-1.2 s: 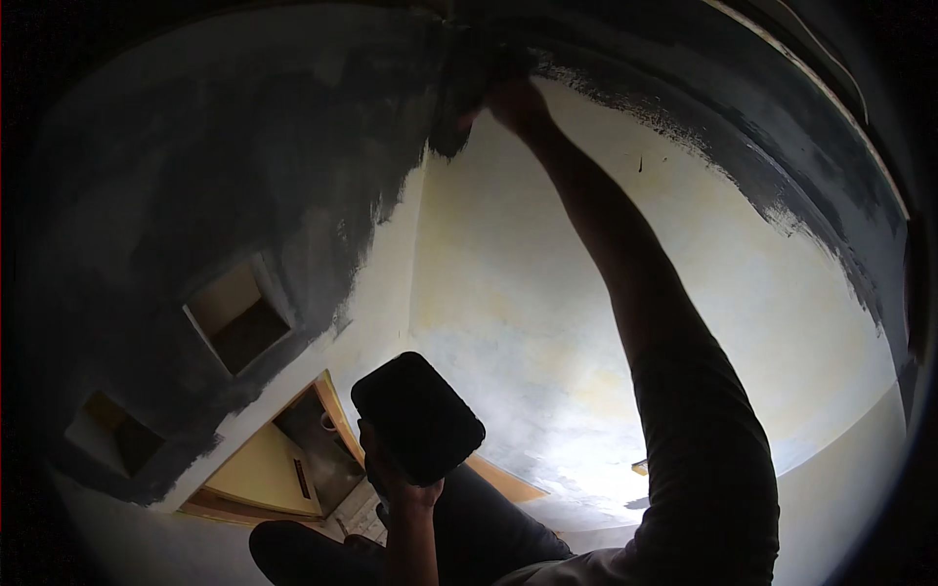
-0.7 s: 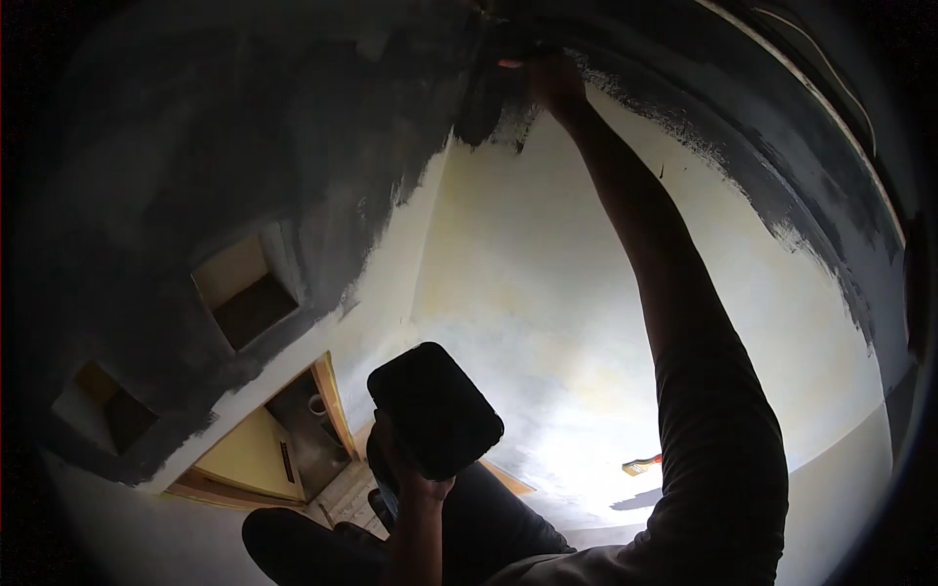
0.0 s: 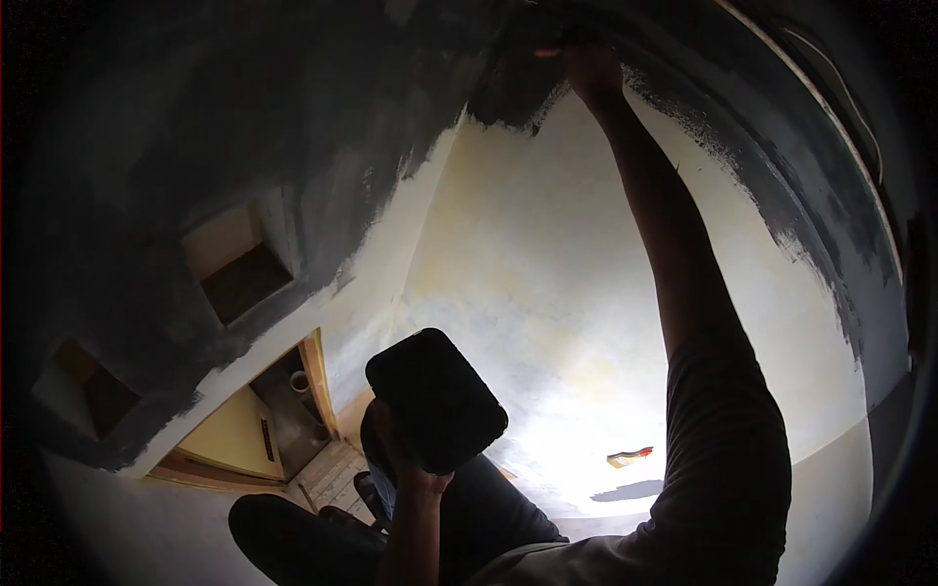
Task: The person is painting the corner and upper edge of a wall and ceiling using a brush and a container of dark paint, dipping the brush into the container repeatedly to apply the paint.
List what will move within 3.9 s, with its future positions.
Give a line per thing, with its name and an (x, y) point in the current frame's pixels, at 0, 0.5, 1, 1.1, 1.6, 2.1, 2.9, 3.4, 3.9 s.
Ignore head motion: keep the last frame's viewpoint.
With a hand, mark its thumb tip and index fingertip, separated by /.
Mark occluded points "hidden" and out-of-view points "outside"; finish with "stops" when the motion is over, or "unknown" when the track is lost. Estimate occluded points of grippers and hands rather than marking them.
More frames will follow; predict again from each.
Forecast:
black rectangular paint container: (437, 398) (445, 401) (447, 403) (458, 404) (444, 403) (456, 399) (449, 399) (436, 399) (453, 403)
paintbrush coated in dark paint: (575, 44) (572, 100) (536, 149) (584, 115) (530, 142) (580, 48) (575, 40) (587, 58) (620, 89)
left hand: (395, 416)/(407, 387) (385, 408)/(413, 382) (384, 411)/(415, 384) (388, 410)/(419, 383) (381, 412)/(412, 383) (389, 406)/(427, 373) (389, 404)/(425, 375) (379, 407)/(414, 377) (391, 407)/(422, 382)
right hand: (562, 63)/(554, 45) (569, 100)/(566, 95) (538, 150)/(538, 144) (558, 122)/(562, 114) (534, 139)/(534, 137) (571, 55)/(558, 45) (562, 51)/(553, 47) (582, 78)/(574, 61) (614, 117)/(598, 100)

